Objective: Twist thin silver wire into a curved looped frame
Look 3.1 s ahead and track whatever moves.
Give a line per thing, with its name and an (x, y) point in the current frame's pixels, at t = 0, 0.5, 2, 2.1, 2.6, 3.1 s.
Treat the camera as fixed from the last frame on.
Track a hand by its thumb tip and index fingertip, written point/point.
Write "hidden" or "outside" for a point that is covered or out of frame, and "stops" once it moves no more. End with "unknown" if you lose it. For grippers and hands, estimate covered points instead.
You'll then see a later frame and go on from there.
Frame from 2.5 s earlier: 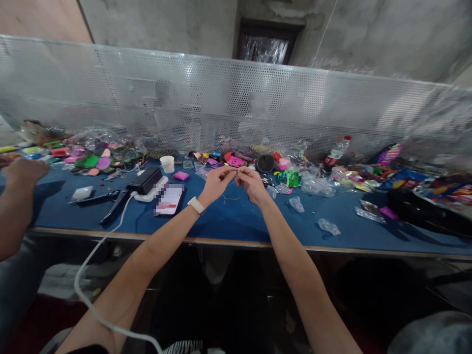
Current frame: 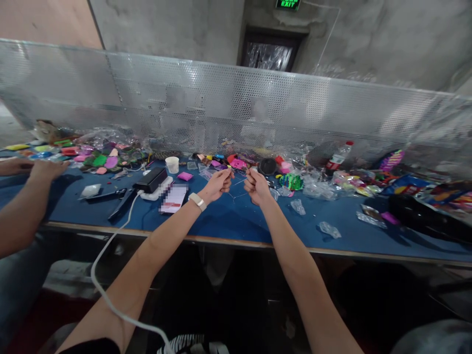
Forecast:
thin silver wire loop: (237, 191) (231, 186) (227, 187) (227, 189) (230, 199) (229, 199)
left hand: (235, 165)/(232, 179) (221, 159)/(223, 170) (220, 167)/(222, 175) (220, 169)/(221, 178) (222, 183)/(218, 187) (197, 191)/(193, 176)
right hand: (248, 165)/(248, 174) (238, 175)/(239, 179) (236, 183)/(237, 179) (235, 184)/(235, 180) (238, 193)/(238, 196) (235, 193)/(236, 197)

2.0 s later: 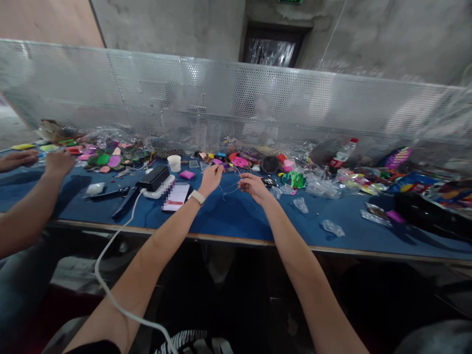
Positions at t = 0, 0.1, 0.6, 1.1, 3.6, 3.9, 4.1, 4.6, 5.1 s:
thin silver wire loop: (229, 185) (229, 187) (232, 197) stops
left hand: (222, 165)/(224, 174) (222, 168)/(223, 177) (223, 181)/(220, 185) (199, 190)/(195, 175) (145, 177)/(145, 173) (135, 174)/(141, 168) (139, 175)/(144, 168) stops
right hand: (238, 181)/(239, 177) (237, 182)/(237, 178) (240, 191)/(240, 194) (237, 191)/(238, 195) stops

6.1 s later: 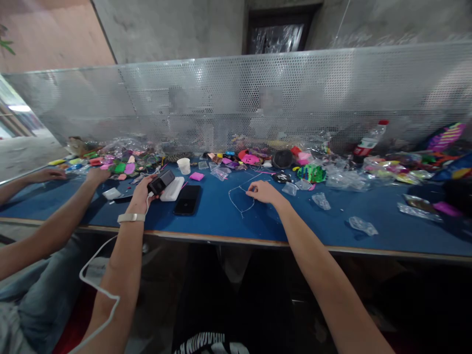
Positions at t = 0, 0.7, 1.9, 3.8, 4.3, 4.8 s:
black power bank: (162, 181) (162, 182) (173, 179) (167, 182) stops
white charging cable: (90, 283) (90, 283) (90, 283) hidden hidden (111, 270)
left hand: (152, 181)/(157, 175) (152, 180)/(156, 174) (177, 190)/(178, 177) (233, 177)/(234, 177) (234, 174)/(234, 173) (228, 172)/(232, 172)

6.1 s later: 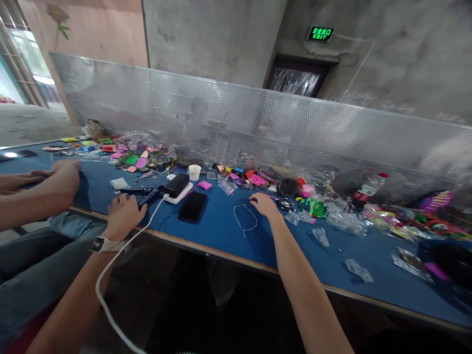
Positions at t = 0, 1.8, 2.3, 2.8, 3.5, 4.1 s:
dark blue hinged hand tool: (144, 196) (271, 176) (258, 180) stops
left hand: (145, 202)/(136, 201) (229, 192)/(232, 193) (232, 203)/(230, 202) (234, 204)/(233, 203) unknown
right hand: (251, 201)/(249, 201) (265, 176)/(263, 184) (251, 181)/(253, 185) stops

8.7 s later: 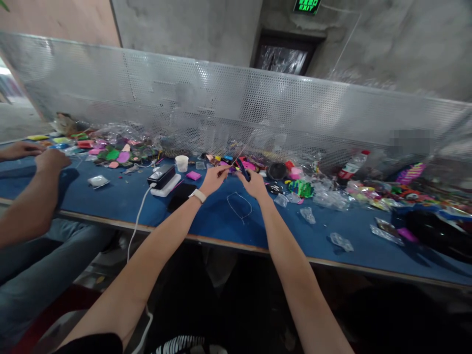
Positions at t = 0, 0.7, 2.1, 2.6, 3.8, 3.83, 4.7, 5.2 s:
dark blue hinged hand tool: (243, 170) (239, 175) (238, 179) (237, 180) (242, 178) (244, 178) hidden hidden
straight thin wire piece: (242, 150) hidden hidden hidden (211, 162) (211, 162) (232, 172) (233, 175)
left hand: (228, 170)/(233, 168) (229, 174)/(233, 163) (231, 177)/(231, 174) (231, 177)/(229, 177) (216, 161)/(219, 164) (216, 161)/(218, 164) (228, 172)/(230, 175) (233, 179)/(233, 184)
right hand: (237, 172)/(240, 176) (232, 179)/(236, 181) (231, 179)/(236, 190) (230, 181)/(236, 194) (235, 178)/(241, 177) (236, 177)/(243, 176) (236, 168)/(234, 174) (234, 172)/(232, 172)

